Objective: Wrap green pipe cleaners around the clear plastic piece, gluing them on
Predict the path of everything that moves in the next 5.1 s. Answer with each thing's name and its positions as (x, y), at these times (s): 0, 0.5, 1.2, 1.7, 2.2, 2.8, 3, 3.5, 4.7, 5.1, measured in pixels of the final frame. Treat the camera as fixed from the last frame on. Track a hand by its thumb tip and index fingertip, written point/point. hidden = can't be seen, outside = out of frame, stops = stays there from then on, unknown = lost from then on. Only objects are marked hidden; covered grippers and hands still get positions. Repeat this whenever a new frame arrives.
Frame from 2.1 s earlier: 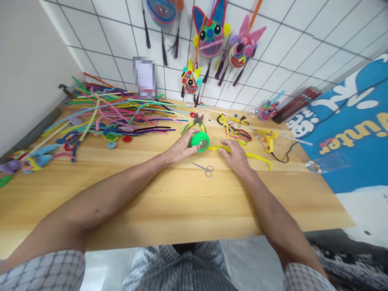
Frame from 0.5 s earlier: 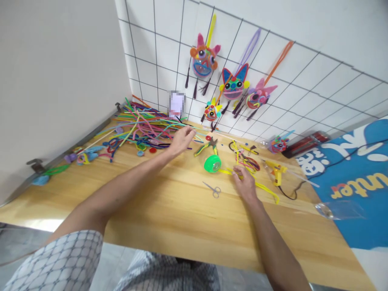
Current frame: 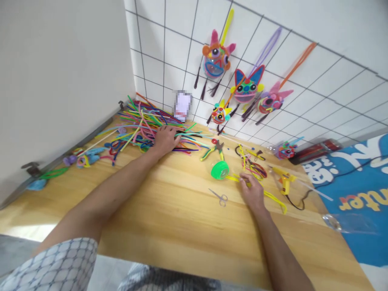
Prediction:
green pipe cleaner: hidden hidden (183, 129) (187, 133) (195, 130) (282, 114) (282, 158) (269, 161) (262, 177) (250, 175)
left hand: (179, 135)/(176, 133) (177, 135)/(179, 134) (176, 133)/(178, 131) (175, 136)/(178, 135) (175, 135)/(177, 134) (176, 134)/(174, 130) (179, 133)/(176, 131) (171, 130)/(173, 124) (223, 198)/(218, 205) (222, 201)/(218, 206)
right hand: (241, 178)/(239, 176) (238, 152)/(237, 151) (194, 128)/(192, 129) (201, 131)/(202, 134) (217, 126)/(217, 128) (257, 164)/(261, 167) (246, 179)/(251, 183) (242, 176)/(244, 179) (263, 172)/(256, 176) (250, 177)/(247, 181)

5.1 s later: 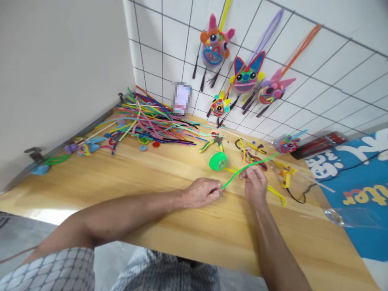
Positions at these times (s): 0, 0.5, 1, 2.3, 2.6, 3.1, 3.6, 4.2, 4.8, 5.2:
green pipe cleaner: (249, 166) (257, 170) (257, 176) (263, 166) (248, 165) (252, 175) (253, 173) (246, 173) (253, 172) (253, 171)
left hand: (220, 192)/(215, 196) (224, 195)/(220, 195) (222, 192)/(218, 194) (222, 184)/(215, 189) (221, 182)/(216, 186) (224, 182)/(215, 185) (225, 185)/(217, 186) (225, 185)/(216, 187) (226, 182)/(220, 187) (227, 186)/(219, 188)
right hand: (248, 166)/(246, 172) (236, 179)/(233, 187) (231, 180)/(226, 187) (223, 175)/(223, 178) (226, 175)/(224, 177) (229, 176)/(227, 176) (227, 177)/(224, 179) stops

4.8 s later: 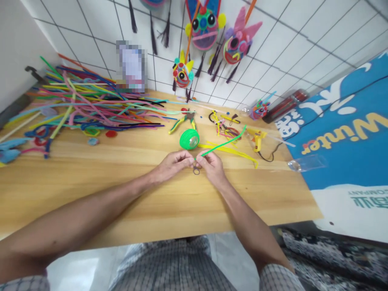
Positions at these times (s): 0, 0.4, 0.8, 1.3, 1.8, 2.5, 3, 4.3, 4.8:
green pipe cleaner: (223, 144) (223, 142) (217, 145) (216, 144) (212, 142) (209, 135) (212, 141) (228, 143) (230, 144)
left hand: (196, 160)/(193, 166) (198, 163)/(193, 167) (196, 158)/(193, 163) (197, 159)/(194, 165) (196, 166)/(193, 170) (198, 169)/(198, 167) (199, 169)/(198, 171) (198, 175)/(194, 180) (198, 179)/(194, 183)
right hand: (196, 156)/(197, 158) (196, 158)/(196, 159) (200, 153)/(201, 156) (200, 153)/(201, 155) (201, 151)/(205, 158) (201, 152)/(207, 156) (203, 151)/(207, 153) (222, 138)/(228, 143) (228, 136)/(231, 144)

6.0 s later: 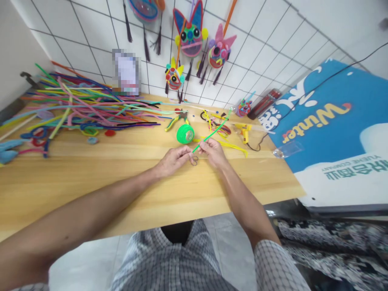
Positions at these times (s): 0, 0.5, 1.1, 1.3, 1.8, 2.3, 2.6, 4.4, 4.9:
left hand: (196, 154)/(193, 161) (193, 155)/(192, 156) (191, 154)/(188, 159) (191, 154)/(189, 156) (189, 155)/(190, 160) (190, 157)/(190, 158) (190, 155)/(189, 161) (192, 158)/(191, 165) (191, 160)/(188, 167)

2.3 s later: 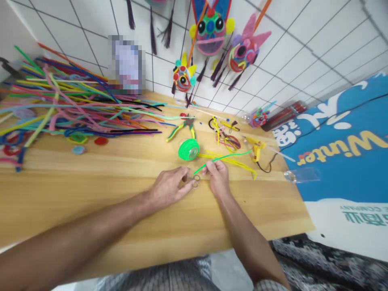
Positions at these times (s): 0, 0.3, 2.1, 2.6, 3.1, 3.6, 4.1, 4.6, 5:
green pipe cleaner: (222, 158) (219, 160) (220, 156) (221, 160) (220, 162) (214, 152) (221, 166) (219, 166) (227, 170)
left hand: (191, 180)/(190, 180) (191, 178)/(188, 185) (193, 181)/(191, 187) (192, 182)/(187, 189) (190, 182)/(191, 184) (188, 179)/(185, 184) (193, 184)/(183, 192) (193, 186)/(183, 192) (190, 185)/(184, 187)

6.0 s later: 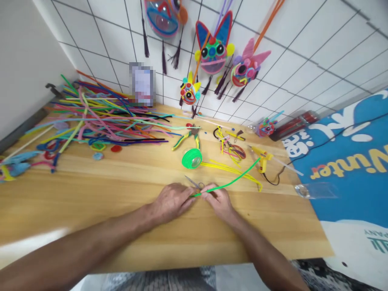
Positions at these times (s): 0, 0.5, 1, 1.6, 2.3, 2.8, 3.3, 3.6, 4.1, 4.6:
green pipe cleaner: (230, 184) (232, 178) (232, 181) (232, 175) (232, 166) (231, 168) (233, 168) (231, 159) (216, 151) (219, 152)
left hand: (194, 196)/(194, 194) (194, 195)/(190, 198) (193, 194)/(189, 197) (189, 180)/(189, 173) (191, 169)/(192, 150) (187, 171)/(189, 151) (187, 171)/(189, 152) (188, 172)/(192, 153) (188, 175)/(196, 154) (189, 175)/(196, 155)
right hand: (201, 192)/(200, 194) (203, 191)/(201, 194) (201, 191)/(200, 191) (207, 184)/(206, 185) (209, 168)/(208, 171) (206, 174)/(204, 175) (203, 174)/(203, 174) (202, 166)/(203, 166) (194, 159)/(194, 158) (194, 160)/(194, 161)

